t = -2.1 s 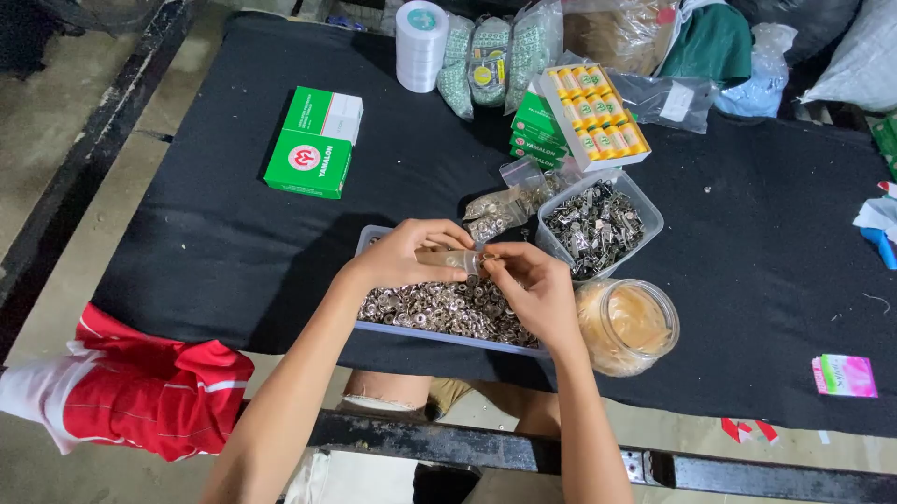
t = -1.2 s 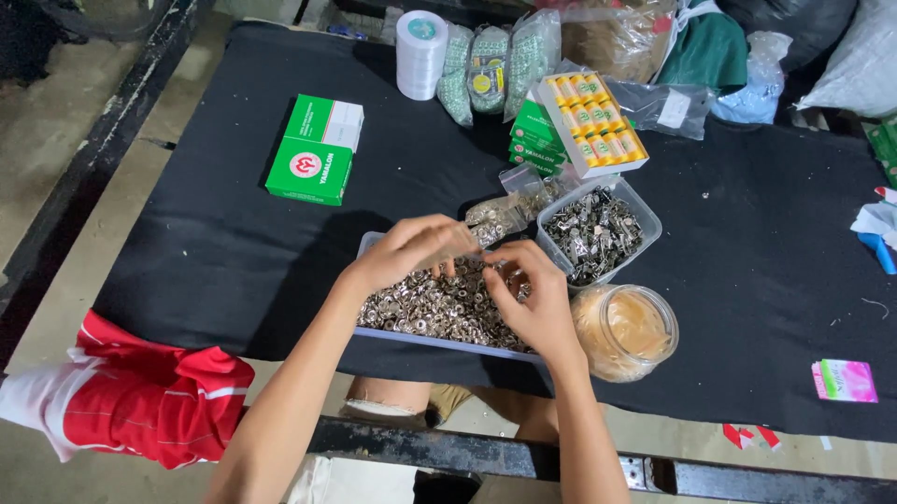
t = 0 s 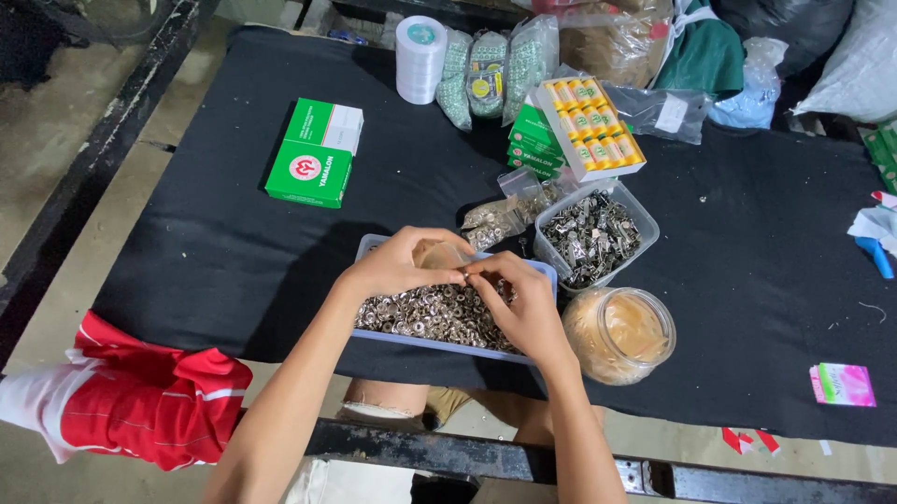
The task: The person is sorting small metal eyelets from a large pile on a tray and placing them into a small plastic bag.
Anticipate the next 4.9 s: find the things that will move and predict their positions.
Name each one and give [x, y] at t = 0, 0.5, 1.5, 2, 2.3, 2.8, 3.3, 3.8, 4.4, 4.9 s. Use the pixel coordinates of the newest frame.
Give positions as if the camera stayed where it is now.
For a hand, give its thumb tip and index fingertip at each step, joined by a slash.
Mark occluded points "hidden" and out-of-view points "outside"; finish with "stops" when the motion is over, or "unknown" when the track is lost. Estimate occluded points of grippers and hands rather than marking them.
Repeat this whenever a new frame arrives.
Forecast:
small clear plastic bag: [443, 258] [439, 255] [449, 261] [446, 264] [449, 266] [448, 251] [451, 265] [450, 267] [449, 276] [452, 267]
left hand: [468, 280]/[480, 253] [465, 284]/[473, 264] [458, 260]/[472, 263] [469, 279]/[480, 275] [472, 268]/[484, 269] [462, 247]/[474, 249] [469, 255]/[476, 263] [466, 253]/[475, 261] [475, 305]/[480, 270] [470, 260]/[480, 257]
right hand: [473, 276]/[463, 271] [467, 282]/[457, 269] [489, 268]/[475, 260] [481, 269]/[469, 267] [484, 268]/[476, 265] [492, 281]/[477, 269] [488, 305]/[471, 285] [476, 303]/[467, 282] [482, 287]/[482, 276] [483, 286]/[476, 273]

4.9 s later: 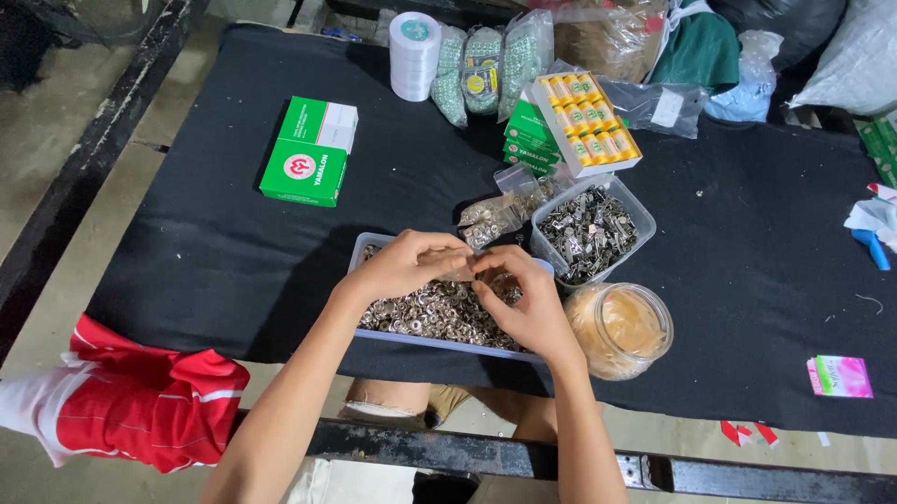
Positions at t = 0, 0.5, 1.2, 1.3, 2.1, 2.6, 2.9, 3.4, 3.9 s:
small clear plastic bag: [448, 263] [462, 251] [467, 252] [466, 252] [467, 261] [470, 268] stops
left hand: [466, 256]/[476, 253] [465, 279]/[475, 252] [454, 264]/[467, 234] [455, 262]/[467, 234] [458, 272]/[467, 255] [459, 279]/[469, 268] [458, 281]/[468, 274] [459, 278]/[459, 277] [457, 278]/[460, 274]
right hand: [480, 282]/[472, 269] [499, 259]/[498, 255] [479, 270]/[477, 259] [476, 269]/[466, 260] [470, 282]/[463, 268] [470, 286]/[468, 279] [467, 284]/[462, 274] [467, 286]/[467, 278] [470, 282]/[492, 293]

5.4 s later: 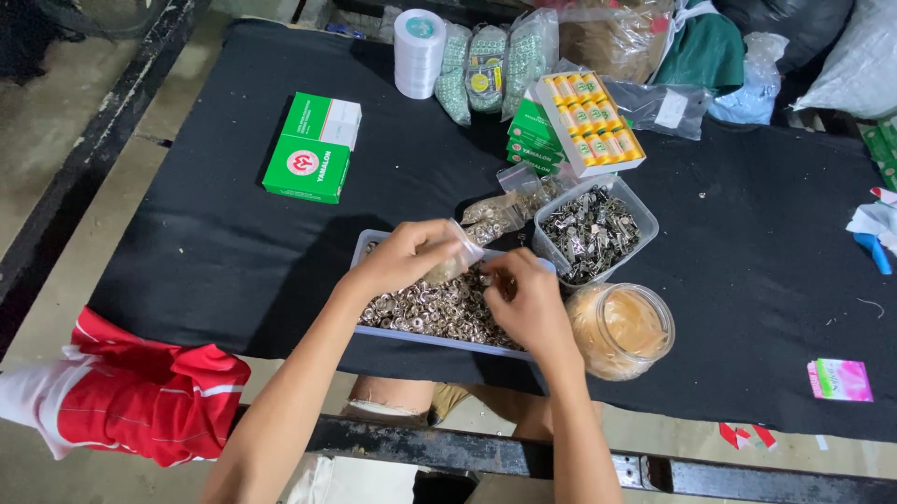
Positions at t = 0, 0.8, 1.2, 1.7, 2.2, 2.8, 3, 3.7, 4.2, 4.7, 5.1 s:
left hand: [462, 244]/[469, 247] [439, 213]/[480, 207] [459, 239]/[478, 221] [468, 250]/[478, 251] [463, 249]/[475, 248] [457, 237]/[478, 231] [453, 233]/[476, 229] [470, 279]/[481, 248] [470, 278]/[480, 249] [467, 281]/[479, 256] [461, 272]/[471, 253]
right hand: [495, 284]/[482, 271] [470, 295]/[465, 283] [467, 295]/[460, 274] [453, 307]/[463, 281] [467, 300]/[459, 285] [463, 294]/[458, 288] [470, 284]/[466, 284] [471, 290]/[472, 279] [471, 285]/[470, 274] [467, 290]/[468, 283] [478, 280]/[474, 276]

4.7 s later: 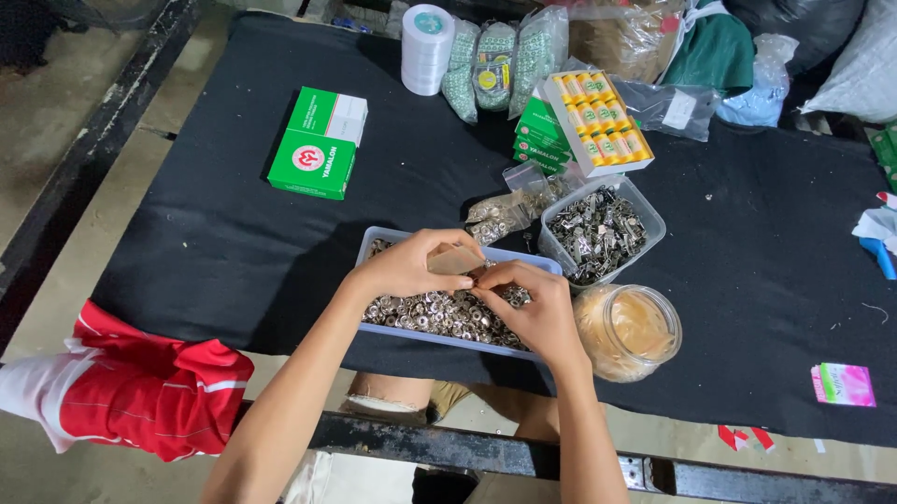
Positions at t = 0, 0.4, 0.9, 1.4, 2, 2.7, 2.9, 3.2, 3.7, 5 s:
small clear plastic bag: [454, 260] [451, 255] [457, 258] [453, 266] [452, 256] [454, 260] [455, 259] [452, 271] [450, 272] [439, 241]
left hand: [474, 281]/[487, 256] [468, 271]/[478, 253] [482, 268]/[487, 253] [481, 290]/[489, 266] [465, 260]/[476, 256] [475, 261]/[482, 260] [466, 261]/[475, 261] [469, 276]/[476, 263] [469, 295]/[480, 265] [446, 239]/[460, 222]
right hand: [474, 289]/[475, 283] [485, 280]/[481, 276] [494, 270]/[494, 271] [483, 274]/[476, 273] [463, 317]/[468, 285] [487, 295]/[486, 285] [493, 299]/[487, 284] [496, 317]/[488, 310] [475, 287]/[475, 277] [470, 281]/[461, 265]

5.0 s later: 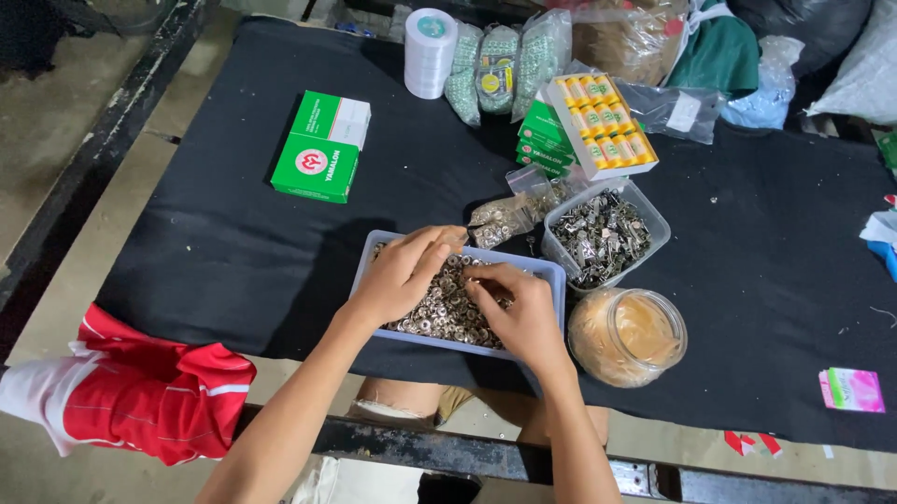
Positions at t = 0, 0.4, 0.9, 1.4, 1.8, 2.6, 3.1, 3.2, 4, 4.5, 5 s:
small clear plastic bag: [442, 245] [448, 255] [450, 273] [445, 266] [448, 270] [449, 268] [450, 271] [451, 271] [436, 266] [442, 274] [444, 280]
left hand: [449, 242]/[462, 226] [458, 254]/[472, 237] [473, 280]/[484, 256] [464, 259]/[468, 249] [459, 257]/[473, 253] [474, 282]/[476, 248] [473, 280]/[482, 249] [465, 271]/[486, 249] [461, 276]/[474, 260] [468, 292]/[479, 259] [469, 295]/[479, 265]
right hand: [473, 285]/[464, 269] [484, 275]/[481, 260] [483, 271]/[484, 259] [463, 298]/[469, 278] [465, 301]/[463, 286] [489, 273]/[490, 262] [486, 279]/[489, 268] [480, 281]/[482, 271] [477, 277]/[477, 260] [477, 275]/[478, 272] [479, 277]/[477, 274]

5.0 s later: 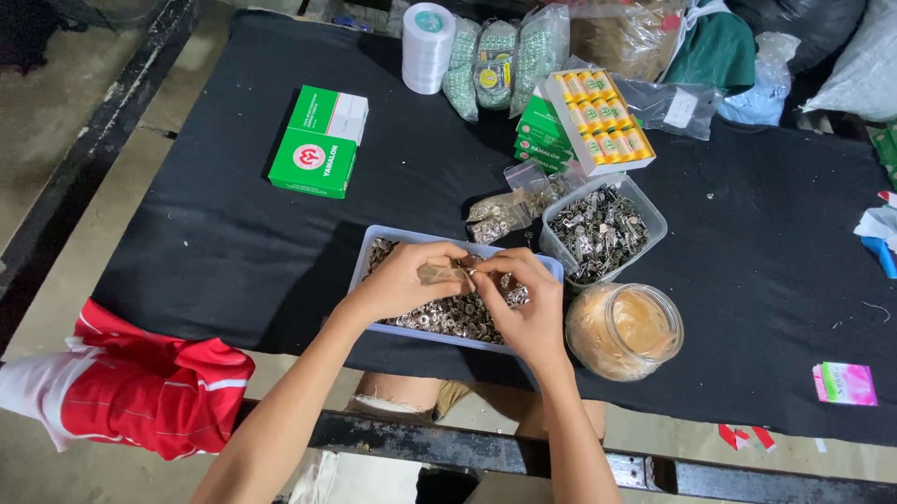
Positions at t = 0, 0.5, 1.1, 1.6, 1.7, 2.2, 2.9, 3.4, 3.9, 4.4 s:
small clear plastic bag: [443, 274] [447, 277] [470, 258] [464, 264] [459, 262] [448, 269] [442, 262] [438, 257] [437, 257] [453, 272]
left hand: [468, 289]/[477, 260] [456, 298]/[478, 259] [476, 286]/[477, 246] [466, 289]/[477, 240] [460, 284]/[471, 245] [465, 287]/[454, 256] [466, 280]/[468, 261] [463, 280]/[468, 256] [462, 279]/[469, 258] [476, 291]/[473, 252]
right hand: [478, 272]/[475, 269] [452, 288]/[451, 283] [512, 255]/[501, 260] [488, 266]/[485, 263] [483, 269]/[482, 246] [470, 291]/[468, 272] [476, 286]/[470, 264] [468, 286]/[470, 263] [468, 282]/[472, 263] [479, 272]/[481, 265]

